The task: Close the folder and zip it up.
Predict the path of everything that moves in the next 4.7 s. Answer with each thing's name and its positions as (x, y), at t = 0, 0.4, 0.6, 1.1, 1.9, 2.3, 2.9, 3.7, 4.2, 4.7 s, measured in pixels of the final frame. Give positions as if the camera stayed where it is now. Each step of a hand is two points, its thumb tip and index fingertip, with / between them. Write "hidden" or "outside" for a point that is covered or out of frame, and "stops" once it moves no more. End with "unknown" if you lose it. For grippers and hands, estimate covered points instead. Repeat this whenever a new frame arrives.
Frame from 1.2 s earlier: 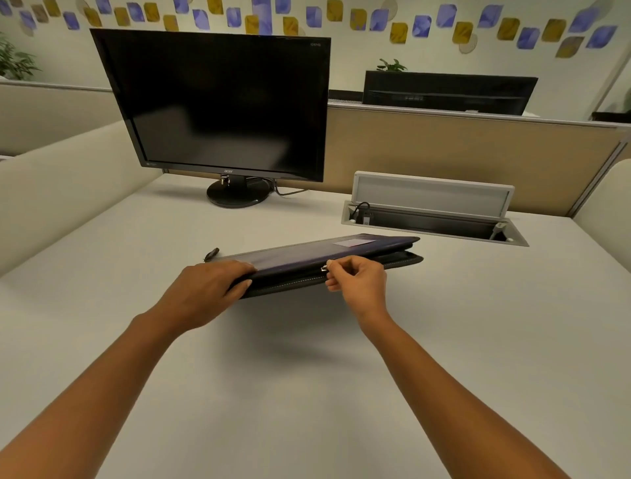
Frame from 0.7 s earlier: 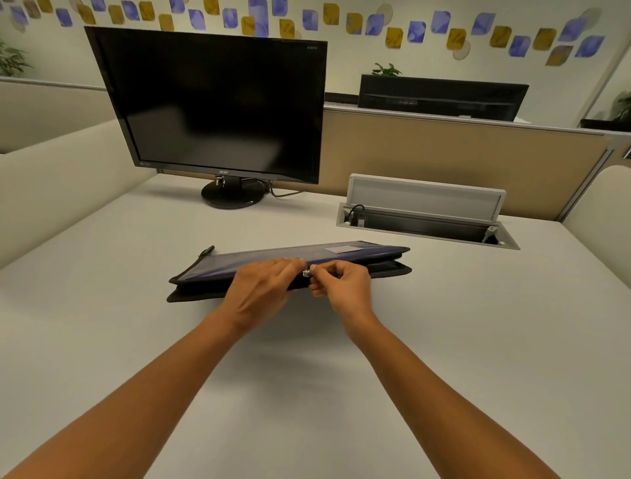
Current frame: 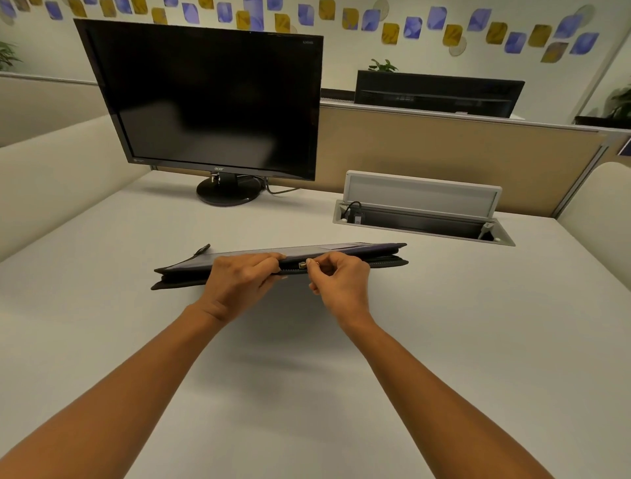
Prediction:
navy blue zippered folder: (281, 260) (261, 261) (258, 261) (245, 258) (227, 243) (230, 236) (289, 210) (292, 226) stops
left hand: (281, 269)/(277, 265) (263, 267)/(256, 266) (260, 272)/(251, 266) (258, 268)/(257, 265) (283, 256)/(287, 243) (270, 245)/(272, 232) (267, 218)/(256, 191) (279, 240)/(282, 205) (259, 245)/(268, 217) (258, 244)/(266, 217)
right hand: (309, 257)/(309, 264) (374, 253)/(374, 255) (372, 254)/(371, 257) (360, 252)/(357, 255) (339, 237)/(338, 244) (334, 238)/(331, 242) (356, 213)/(350, 215) (339, 212)/(338, 212) (383, 215)/(380, 218) (395, 213)/(394, 219)

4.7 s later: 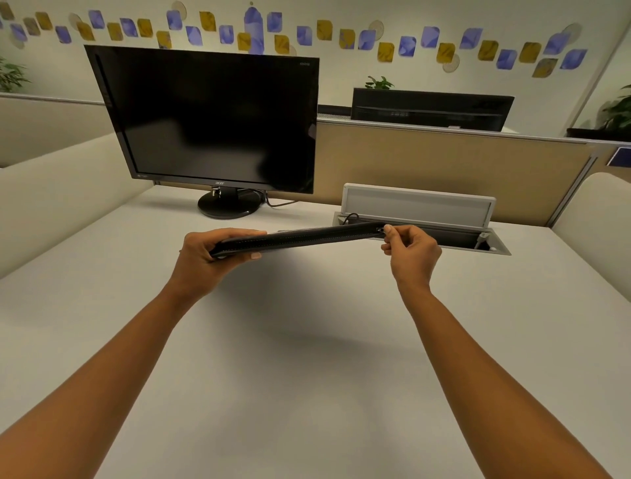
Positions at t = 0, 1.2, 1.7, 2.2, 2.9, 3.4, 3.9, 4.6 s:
navy blue zippered folder: (289, 240) (326, 248) (354, 269) (348, 264) (331, 310) (338, 314) stops
left hand: (256, 255)/(264, 229) (423, 245)/(399, 205) (301, 221)/(302, 215) (283, 245)/(285, 248) (282, 284)/(278, 287) (287, 289)/(277, 295) (309, 310)/(295, 288) (325, 343)/(310, 311)
right hand: (389, 224)/(388, 229) (328, 276)/(331, 261) (419, 253)/(422, 239) (428, 217)/(420, 212) (387, 303)/(391, 293) (388, 301)/(394, 289) (374, 313)/(387, 298) (347, 341)/(360, 317)

